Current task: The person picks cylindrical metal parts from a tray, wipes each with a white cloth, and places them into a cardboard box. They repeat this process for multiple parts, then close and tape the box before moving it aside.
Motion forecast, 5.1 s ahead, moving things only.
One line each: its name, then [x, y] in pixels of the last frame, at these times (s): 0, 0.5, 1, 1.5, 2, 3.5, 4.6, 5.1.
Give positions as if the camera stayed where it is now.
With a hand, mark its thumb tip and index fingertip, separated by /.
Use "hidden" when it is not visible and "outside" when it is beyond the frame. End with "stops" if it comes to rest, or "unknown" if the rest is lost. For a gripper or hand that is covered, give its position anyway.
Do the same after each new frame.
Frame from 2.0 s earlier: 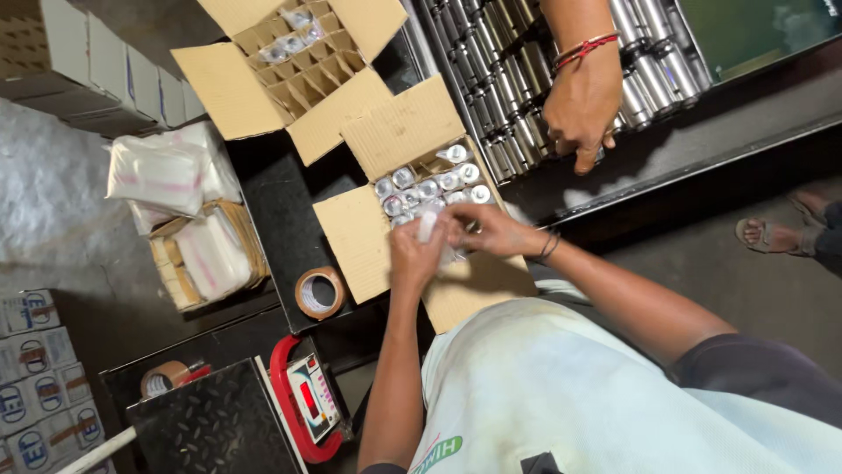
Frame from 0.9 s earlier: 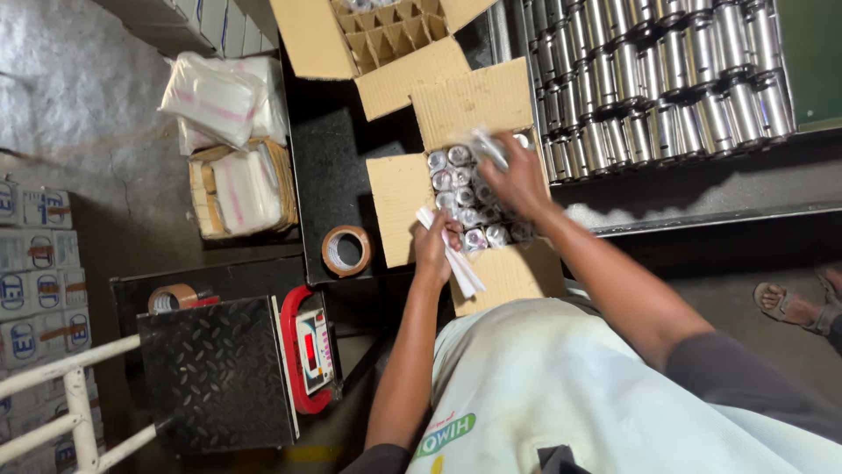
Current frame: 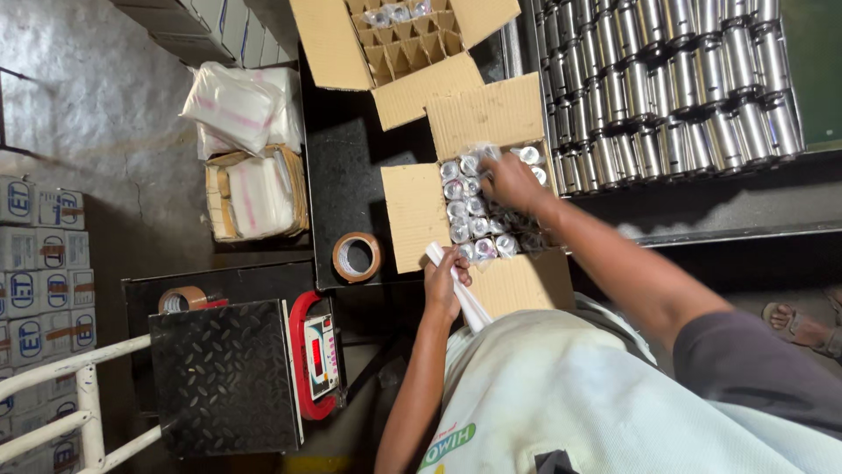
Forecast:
folded bundle of white plastic bags: [458, 286] [451, 289] [463, 246] [486, 230] [486, 223] [474, 260] [559, 248] [482, 277]
steel cylinder: hidden hidden hidden hidden [562, 228] [513, 164] stops
steel cylinder: hidden hidden hidden hidden hidden hidden [532, 227] [542, 246]
clear plastic bag: hidden hidden hidden [521, 260] [516, 210] hidden hidden hidden
left hand: [455, 248]/[458, 252] [447, 250]/[448, 255] [466, 230]/[464, 216] [512, 232]/[501, 231] [505, 221]/[498, 217] [483, 223]/[485, 218] [544, 241]/[548, 231] [488, 242]/[492, 248]
right hand: [476, 178]/[472, 160] [475, 158]/[489, 147] [486, 223]/[492, 209] [538, 236]/[544, 192] [567, 228]/[559, 224] [511, 220]/[522, 222] [563, 246]/[557, 231] [544, 259]/[543, 239]

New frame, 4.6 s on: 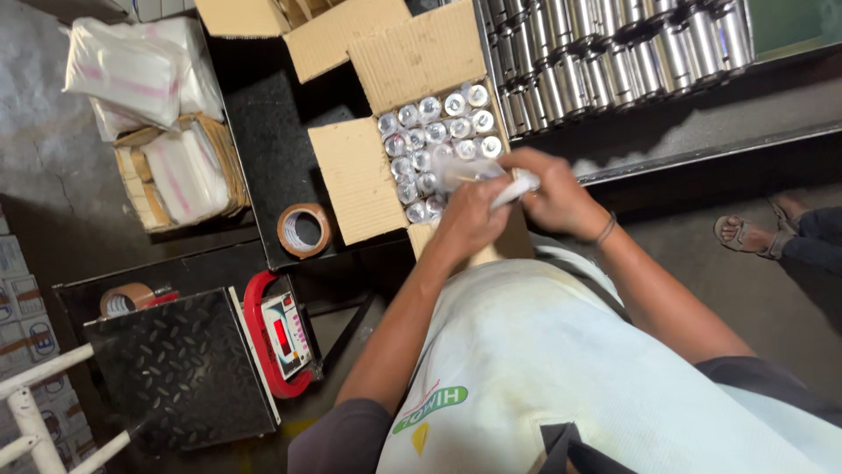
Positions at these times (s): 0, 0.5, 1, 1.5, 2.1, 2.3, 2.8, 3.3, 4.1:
cardboard box with dividers: [441, 147] [441, 147] [441, 147] [441, 147] [441, 147] [441, 147] [441, 147] [445, 155] [422, 219]
folded bundle of white plastic bags: [510, 191] [438, 230] [459, 213] [441, 181] [504, 194] [427, 223] [398, 245] [426, 218] [323, 233]
steel cylinder: [482, 171] [496, 190] hidden hidden hidden hidden hidden hidden hidden
steel cylinder: hidden hidden hidden hidden [476, 177] [477, 196] [479, 154] hidden hidden
clear plastic bag: hidden hidden hidden [491, 177] [460, 182] [479, 202] hidden hidden hidden
left hand: [494, 186]/[497, 174] [440, 192]/[445, 198] [445, 182]/[449, 167] [462, 178]/[458, 178] [484, 189]/[488, 171] [442, 179]/[450, 192] [411, 226]/[412, 232] [442, 223]/[433, 207] [366, 225]/[345, 206]
right hand: [515, 188]/[508, 172] [499, 204]/[496, 182] [470, 187]/[475, 173] [527, 171]/[543, 134] [506, 189]/[500, 172] [499, 194]/[493, 180] [469, 148]/[481, 142] [562, 157]/[533, 156] [436, 258]/[441, 210]

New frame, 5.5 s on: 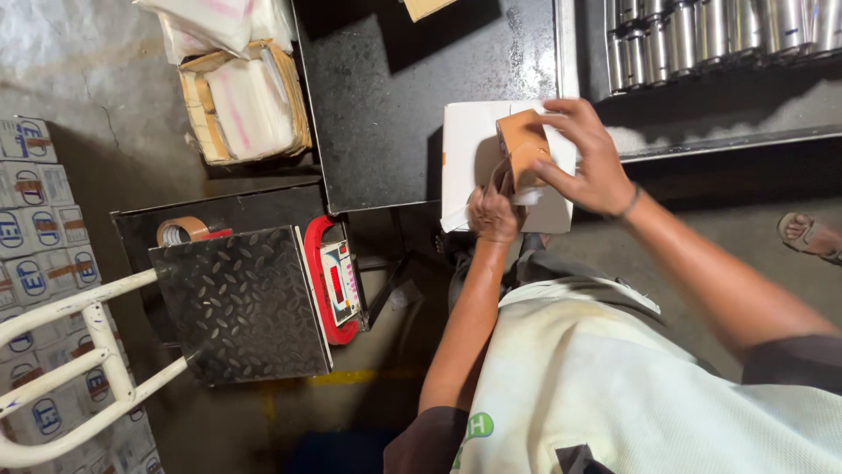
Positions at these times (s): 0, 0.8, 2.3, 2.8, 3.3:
cardboard box with dividers: [507, 166] [508, 169] [522, 179] [388, 225] [276, 254]
folded bundle of white plastic bags: [507, 204] [493, 239] [489, 264] [394, 327] [390, 360]
brown tape roll: [522, 151] [503, 197] [358, 172] stops
left hand: [525, 192]/[515, 154] [526, 233]/[515, 243] [457, 198]/[469, 201] [388, 320]/[403, 309] [351, 348]/[357, 343]
right hand: [529, 168]/[534, 141] [442, 129]/[461, 105] [535, 124]/[531, 113] [343, 136]/[346, 153] [314, 201]/[321, 197]

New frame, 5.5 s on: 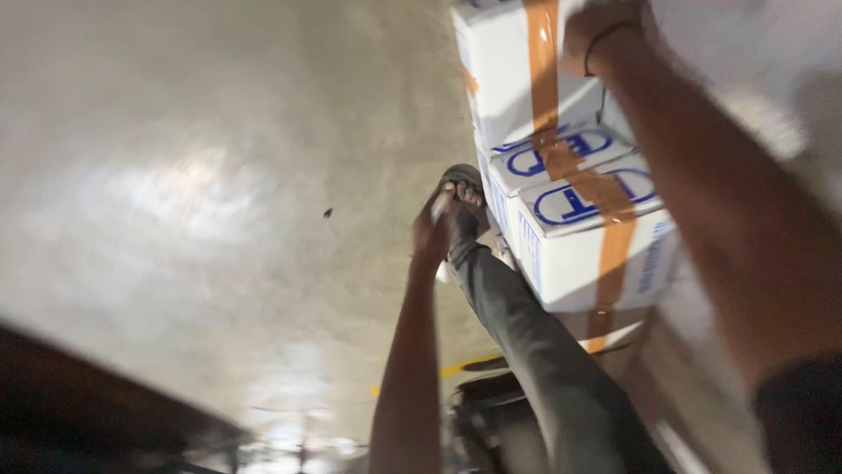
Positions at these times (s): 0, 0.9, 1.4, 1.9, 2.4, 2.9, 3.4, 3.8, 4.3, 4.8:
folded bundle of white plastic bags: [439, 224] outside outside outside outside outside outside outside outside outside
left hand: [489, 171]/[472, 116] outside outside outside outside outside outside outside outside outside

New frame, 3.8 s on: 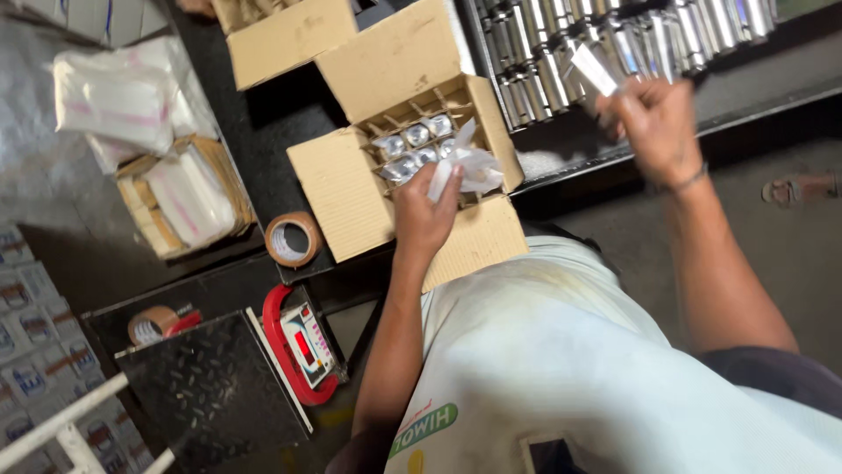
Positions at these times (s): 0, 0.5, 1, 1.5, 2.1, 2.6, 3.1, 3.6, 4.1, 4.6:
folded bundle of white plastic bags: [441, 182] [399, 235] [429, 236] [453, 194] [471, 210] [409, 269] [391, 274] [399, 280] [430, 235] [408, 200]
steel cylinder: [596, 71] [488, 211] hidden hidden hidden hidden hidden hidden hidden hidden
steel cylinder: hidden hidden hidden hidden [446, 181] [413, 226] [412, 227] [411, 219] hidden hidden
clear plastic bag: [474, 165] [459, 207] hidden hidden hidden hidden hidden hidden hidden hidden
clear plastic bag: hidden hidden hidden [491, 197] [422, 178] [414, 225] [417, 229] [412, 220] hidden hidden
left hand: [457, 170]/[450, 178] [409, 196]/[410, 193] [417, 212]/[415, 192] [469, 192]/[465, 189] [462, 203]/[463, 189] [391, 249]/[394, 239] [379, 249]/[387, 242] [387, 256]/[394, 249] [412, 208]/[410, 198] [432, 195]/[426, 193]
right hand: [605, 109]/[605, 115] [481, 224]/[473, 193] [450, 219]/[451, 205] [506, 194]/[497, 147] [487, 204]/[492, 170] [442, 244]/[401, 210] [409, 239]/[408, 234] [408, 223]/[397, 203] [435, 195]/[439, 193] [558, 121]/[587, 91]

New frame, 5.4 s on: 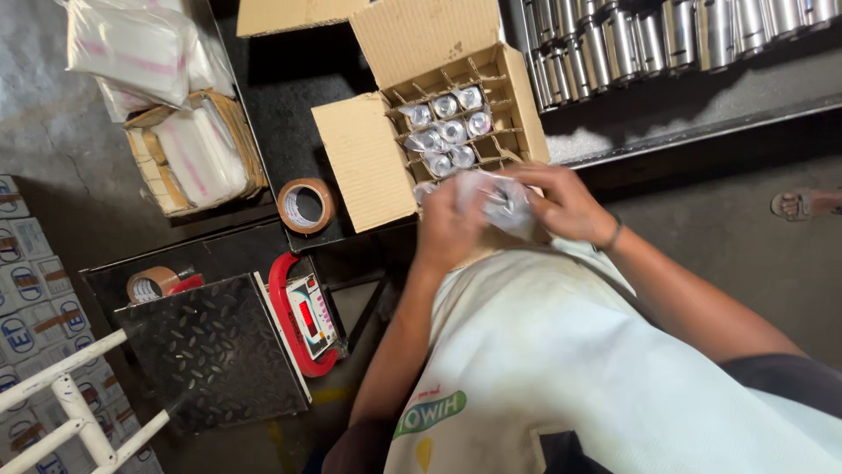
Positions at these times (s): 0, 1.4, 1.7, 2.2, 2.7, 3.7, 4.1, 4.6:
folded bundle of white plastic bags: [466, 195] [490, 175] [465, 164] [487, 184] [435, 219] [450, 208] [441, 195] [502, 165]
steel cylinder: hidden [722, 30] [700, 35] [518, 164] [496, 174] [486, 173] [486, 173] hidden
clear plastic bag: hidden [538, 175] [486, 148] [485, 131] [488, 172] hidden hidden hidden
left hand: [488, 182]/[490, 181] [505, 178]/[495, 166] [482, 161]/[479, 161] [500, 190]/[508, 177] [433, 176]/[443, 186] [453, 192]/[461, 179] [453, 171]/[454, 157] [495, 159]/[492, 159]
right hand: [513, 198]/[491, 176] [567, 170]/[562, 126] [678, 71]/[712, 69] [526, 175]/[524, 165] [500, 189]/[506, 164] [473, 192]/[498, 155] [491, 167]/[499, 151] [519, 183]/[521, 151]

